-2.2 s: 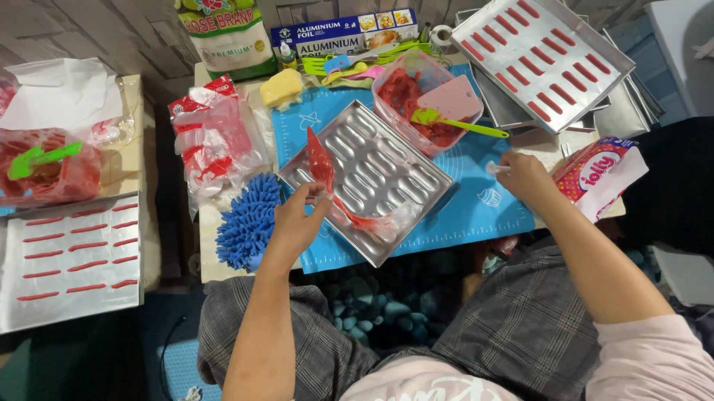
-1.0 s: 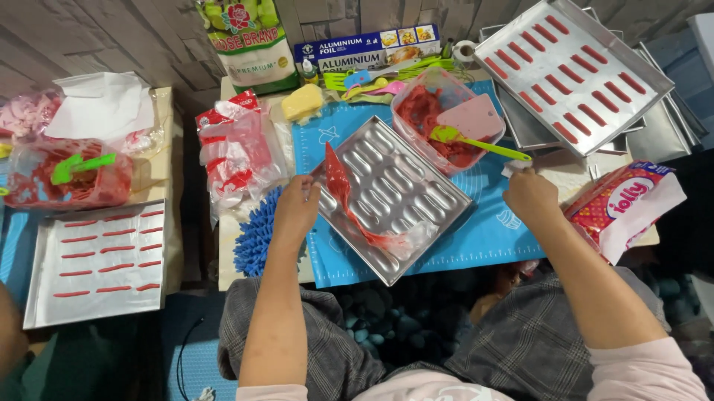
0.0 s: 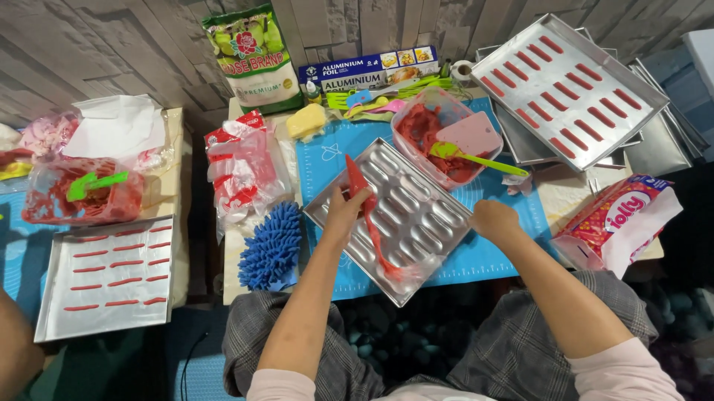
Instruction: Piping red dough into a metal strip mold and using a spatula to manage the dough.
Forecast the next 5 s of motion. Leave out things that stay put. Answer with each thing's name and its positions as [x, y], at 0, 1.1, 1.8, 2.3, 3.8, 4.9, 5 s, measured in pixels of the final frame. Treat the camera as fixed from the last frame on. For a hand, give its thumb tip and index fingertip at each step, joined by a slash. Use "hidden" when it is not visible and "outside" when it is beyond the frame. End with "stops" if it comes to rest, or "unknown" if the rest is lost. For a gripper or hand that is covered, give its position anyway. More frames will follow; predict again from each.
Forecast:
piping bag of red dough: [361, 195] [382, 248] [368, 235] [364, 231] stops
left hand: [374, 188]/[357, 183] [389, 234]/[377, 231] [365, 214]/[367, 207] [368, 208]/[369, 212] [353, 207]/[360, 214] stops
right hand: [467, 215]/[486, 223] [400, 259]/[395, 268] [383, 239]/[379, 255] [373, 236]/[382, 250] [365, 234]/[366, 246] stops

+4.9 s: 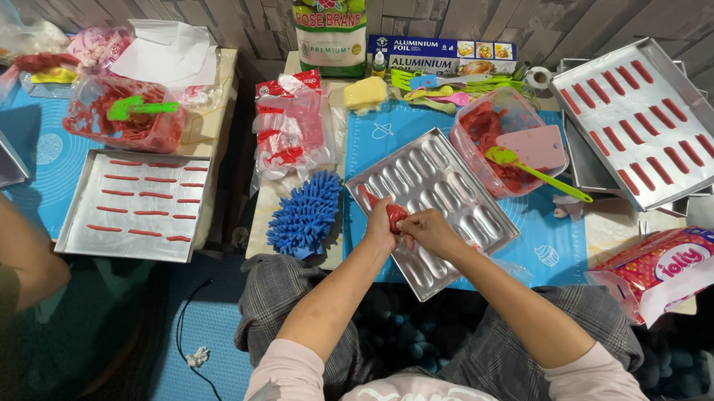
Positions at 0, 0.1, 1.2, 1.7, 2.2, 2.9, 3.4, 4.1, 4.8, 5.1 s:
piping bag of red dough: [395, 216] [395, 216] [399, 224] [402, 228] [403, 230] [405, 229] [413, 220] [408, 204] stops
left hand: [388, 197]/[394, 205] [388, 196]/[394, 205] [391, 204]/[397, 214] [394, 209]/[401, 218] [394, 211]/[400, 220] [395, 210]/[401, 217] [405, 197]/[409, 207] [398, 181]/[405, 190] stops
right hand: [401, 226]/[400, 239] [400, 226]/[399, 240] [404, 232]/[406, 249] [406, 235]/[409, 252] [408, 237]/[410, 254] [410, 234]/[411, 249] [419, 230]/[419, 245] [413, 213]/[412, 226] stops

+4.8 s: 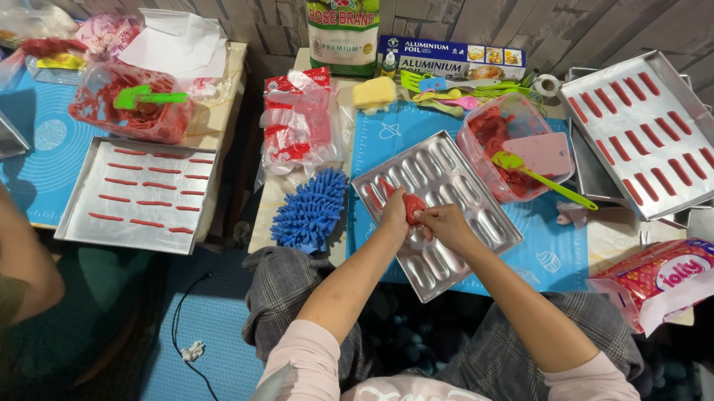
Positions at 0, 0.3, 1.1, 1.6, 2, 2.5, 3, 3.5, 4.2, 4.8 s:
piping bag of red dough: [412, 207] [412, 208] [413, 212] [416, 218] [419, 223] [422, 226] [421, 226] [423, 226] [429, 205] [430, 191]
left hand: [401, 185]/[408, 195] [403, 186]/[409, 196] [403, 191]/[409, 202] [406, 196]/[406, 206] [405, 198]/[406, 210] [408, 201]/[404, 215] [408, 202]/[406, 215] [408, 204]/[409, 215] [419, 175]/[424, 189] [458, 192]/[465, 194]
right hand: [417, 215]/[416, 229] [417, 216]/[416, 230] [419, 219]/[422, 238] [421, 224]/[424, 243] [423, 229]/[426, 248] [427, 234]/[428, 250] [427, 234]/[425, 248] [428, 233]/[428, 250] [437, 211]/[435, 225] [451, 207]/[453, 202]

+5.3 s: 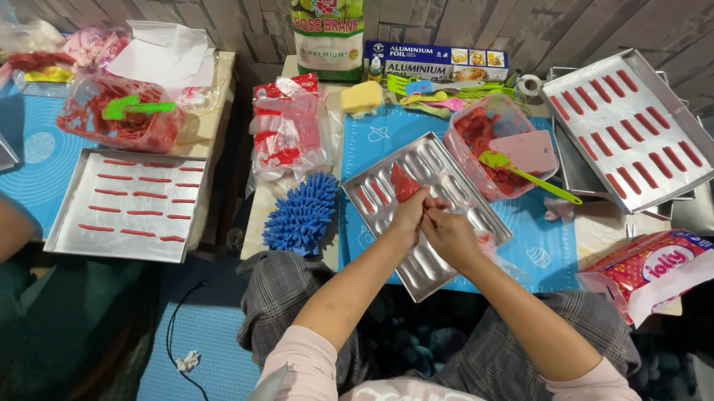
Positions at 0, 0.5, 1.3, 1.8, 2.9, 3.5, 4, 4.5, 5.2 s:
piping bag of red dough: [407, 188] [414, 185] [424, 207] [419, 202] [414, 199] [414, 199] [415, 202] [415, 204] [419, 210]
left hand: [430, 186]/[435, 205] [430, 175]/[424, 187] [431, 190]/[428, 198] [426, 184]/[426, 190] [416, 183]/[418, 197] [414, 181]/[418, 195] [413, 181]/[417, 197] [412, 182]/[416, 198] [413, 188]/[416, 202]

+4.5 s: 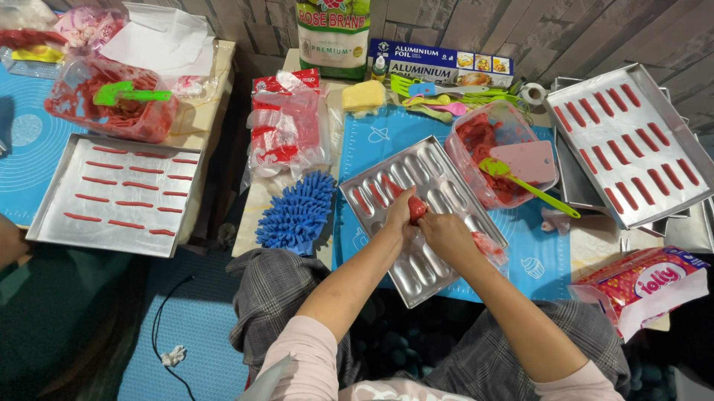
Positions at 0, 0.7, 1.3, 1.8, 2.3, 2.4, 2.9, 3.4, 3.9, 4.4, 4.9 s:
piping bag of red dough: [415, 206] [418, 212] [421, 218] [422, 221] [424, 219] [424, 219] [424, 217] [434, 198] [430, 195] stops
left hand: [412, 184]/[416, 201] [413, 190]/[415, 204] [416, 196]/[416, 210] [418, 202]/[416, 215] [416, 200]/[418, 213] [415, 200]/[419, 213] [421, 197]/[425, 210] [427, 172]/[434, 186] [422, 167]/[430, 182] stops
right hand: [420, 222]/[428, 231] [423, 228]/[431, 235] [424, 233]/[433, 241] [426, 237]/[435, 245] [427, 234]/[436, 242] [426, 234]/[436, 241] [427, 230]/[438, 237] [442, 212]/[448, 218] [438, 209]/[445, 214] stops

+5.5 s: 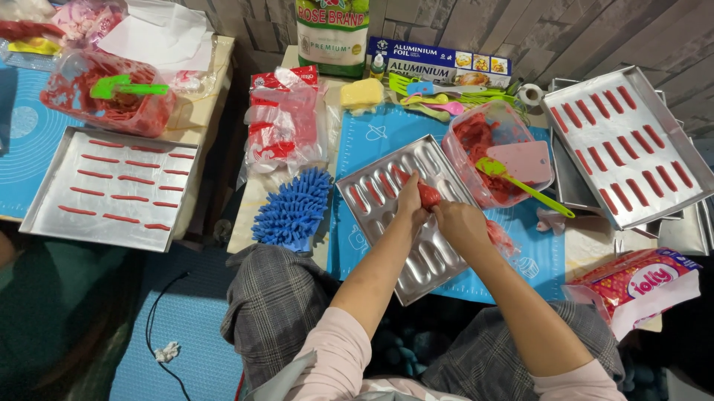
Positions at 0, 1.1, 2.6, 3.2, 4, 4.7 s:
piping bag of red dough: [427, 195] [430, 199] [435, 209] [437, 209] [442, 186] [438, 182]
left hand: [421, 169]/[428, 182] [424, 171]/[431, 184] [420, 184]/[424, 196] [423, 185]/[426, 196] [423, 160]/[439, 169] [421, 157]/[435, 166]
right hand: [434, 210]/[444, 214] [437, 215]/[447, 222] [442, 222]/[453, 231] [445, 220]/[456, 228] [450, 199]/[457, 210] [444, 194]/[451, 205]

